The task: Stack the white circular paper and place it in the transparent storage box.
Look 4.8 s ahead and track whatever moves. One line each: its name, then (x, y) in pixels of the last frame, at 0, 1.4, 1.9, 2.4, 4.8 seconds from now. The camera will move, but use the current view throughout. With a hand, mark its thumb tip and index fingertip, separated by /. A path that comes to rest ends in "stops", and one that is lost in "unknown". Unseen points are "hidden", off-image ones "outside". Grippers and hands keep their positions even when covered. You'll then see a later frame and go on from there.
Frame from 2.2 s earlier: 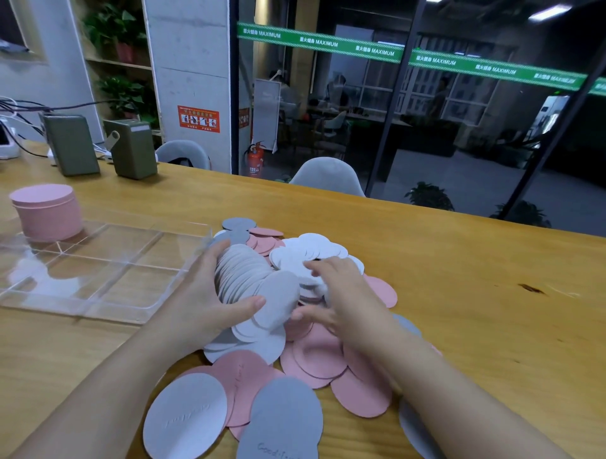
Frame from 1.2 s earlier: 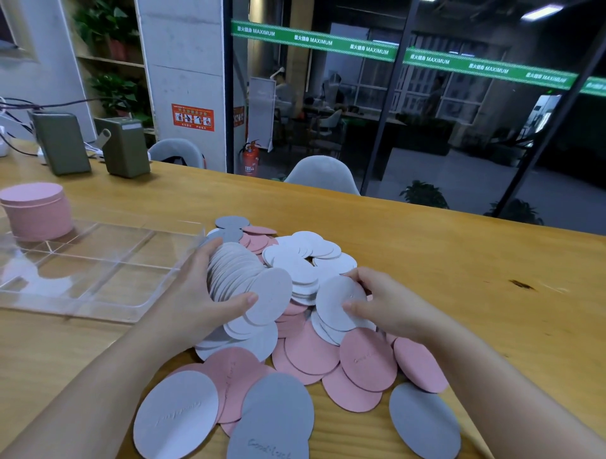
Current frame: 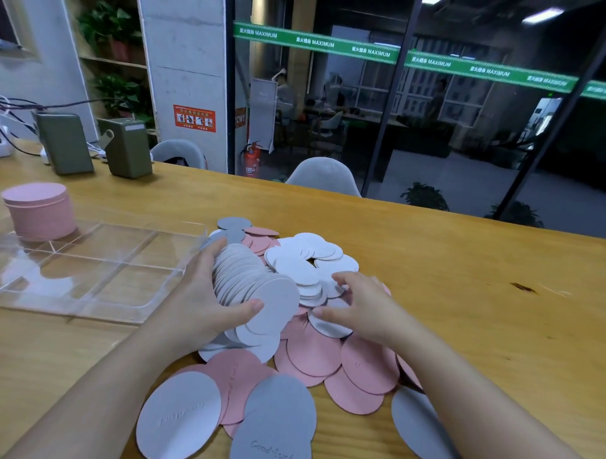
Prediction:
stack of white paper circles: (250, 286) (239, 276) (235, 274) (189, 291) (52, 368)
left hand: (261, 310)/(229, 231) (253, 294)/(212, 224) (248, 289)/(205, 221) (207, 322)/(173, 220) (24, 423)/(47, 295)
right hand: (309, 309)/(321, 286) (328, 270)/(317, 262) (337, 276)/(334, 269) (320, 292)/(316, 283) (46, 353)/(89, 286)

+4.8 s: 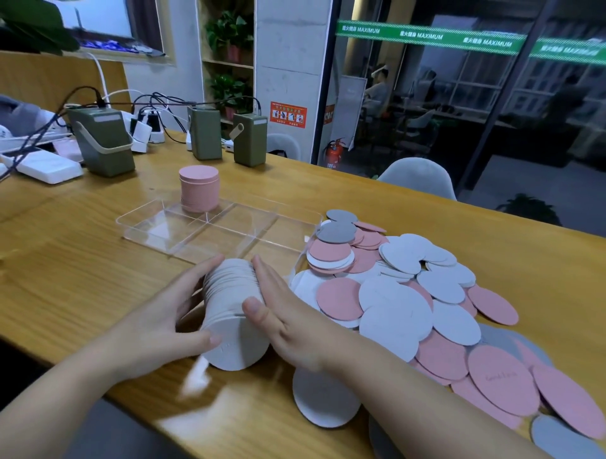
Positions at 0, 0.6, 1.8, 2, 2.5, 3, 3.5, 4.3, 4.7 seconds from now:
stack of white paper circles: (234, 312) (241, 187) (242, 200) stops
bunch of white paper circles: hidden hidden hidden (384, 295) (398, 300) (402, 292) (402, 287) (349, 255) (330, 253)
left hand: (223, 349)/(230, 254) (227, 165)/(236, 167) (265, 204)/(262, 195) (308, 234)/(300, 215) (384, 279)/(393, 261) (379, 294)/(398, 284) (366, 292)/(401, 279) (345, 254)/(358, 238) (317, 249)/(337, 229)
right hand: (239, 299)/(253, 253) (255, 178)/(252, 171) (328, 226)/(323, 223) (360, 296)/(368, 252) (399, 301)/(402, 262) (415, 293)/(416, 267) (414, 295)/(435, 279) (395, 299)/(401, 301) (349, 314)/(374, 296)

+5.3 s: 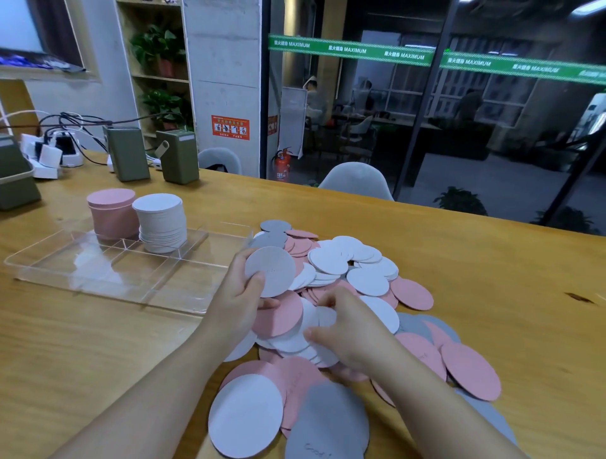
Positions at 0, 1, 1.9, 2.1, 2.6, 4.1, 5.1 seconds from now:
bunch of white paper circles: (269, 271) (282, 279) (316, 295) (317, 296) (250, 262) (228, 260) (303, 287)
left hand: (257, 269)/(267, 250) (271, 280)/(295, 248) (307, 303)/(332, 265) (312, 310)/(334, 269) (247, 258)/(252, 222) (223, 256)/(237, 226) (308, 290)/(307, 258)
right hand: (306, 322)/(318, 304) (336, 293)/(326, 275) (330, 309)/(336, 250) (323, 324)/(327, 253) (299, 303)/(294, 301) (278, 297)/(284, 285) (309, 281)/(313, 265)

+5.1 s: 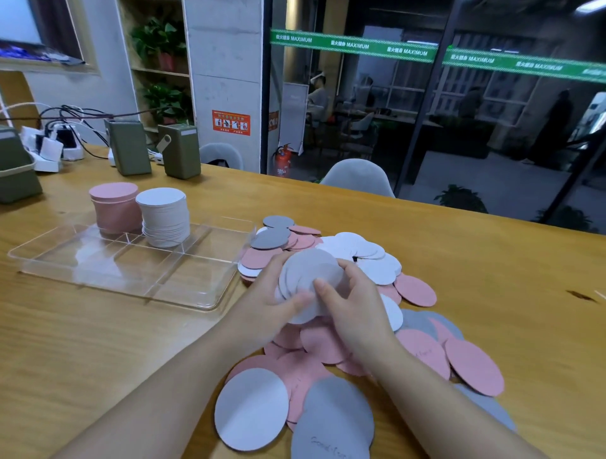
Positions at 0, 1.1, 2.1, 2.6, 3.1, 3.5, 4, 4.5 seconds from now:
bunch of white paper circles: (308, 282) (280, 289) (316, 288) (318, 301) (313, 300) (303, 293) (307, 292) (289, 292)
plain white paper circle: (392, 312) (392, 312) (392, 312) (374, 311) (373, 320) (367, 289) (319, 297) hidden
left hand: (313, 285)/(312, 253) (268, 294)/(302, 257) (312, 300)/(326, 259) (311, 305)/(330, 267) (304, 294)/(331, 268) (293, 294)/(312, 261) (312, 292)/(315, 262) (280, 290)/(295, 261)
right hand: (314, 277)/(318, 261) (252, 390)/(269, 371) (320, 298)/(327, 251) (364, 295)/(380, 281) (375, 301)/(380, 296) (380, 274)/(371, 281) (331, 289)/(340, 289) (320, 258)/(335, 233)

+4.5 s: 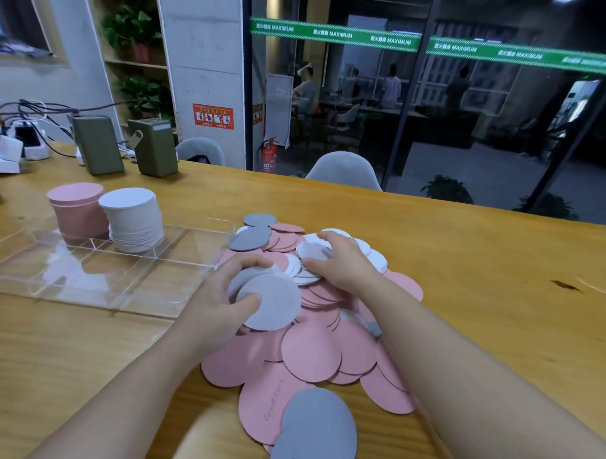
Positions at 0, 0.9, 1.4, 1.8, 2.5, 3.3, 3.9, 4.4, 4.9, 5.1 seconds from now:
bunch of white paper circles: (266, 298) (267, 288) (259, 296) (258, 295) (258, 295) (270, 289) (257, 290) (242, 291) (243, 292) (249, 291)
left hand: (257, 297)/(272, 265) (262, 275)/(262, 240) (253, 291)/(266, 256) (251, 290)/(264, 255) (252, 290)/(265, 255) (266, 288)/(281, 256) (260, 292)/(264, 251) (244, 289)/(251, 253) (245, 290)/(252, 251) (251, 290)/(254, 251)
right hand: (302, 257)/(318, 231) (269, 309)/(287, 251) (295, 287)/(305, 251) (294, 282)/(313, 272) (350, 265)/(331, 259) (317, 284)/(312, 268) (310, 265)/(310, 270) (283, 267)/(295, 245) (323, 251)/(322, 236) (343, 252)/(339, 240)

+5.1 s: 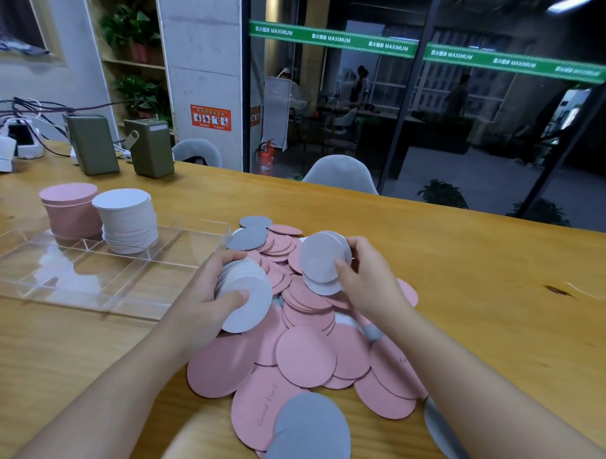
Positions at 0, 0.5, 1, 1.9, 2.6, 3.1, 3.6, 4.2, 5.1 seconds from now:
bunch of white paper circles: (243, 294) (262, 287) (274, 297) (315, 278) (296, 272) (296, 273) (297, 273) (297, 274) (308, 278)
small batch of white paper circles: hidden (366, 267) (366, 267) (366, 267) (362, 266) (375, 260) (377, 255) (358, 284) hidden
left hand: (245, 294)/(249, 254) (271, 295)/(263, 249) (275, 317)/(271, 247) (308, 290)/(314, 236) (291, 280)/(295, 230) (291, 282)/(293, 230) (293, 281)/(293, 232) (292, 282)/(291, 230) (305, 291)/(303, 237)
right hand: (338, 256)/(335, 244) (315, 288)/(306, 274) (289, 316)/(286, 267) (346, 278)/(331, 252) (345, 267)/(374, 260) (380, 253)/(390, 244) (387, 255)/(399, 254) (367, 286)/(357, 280) (337, 263)/(328, 251)

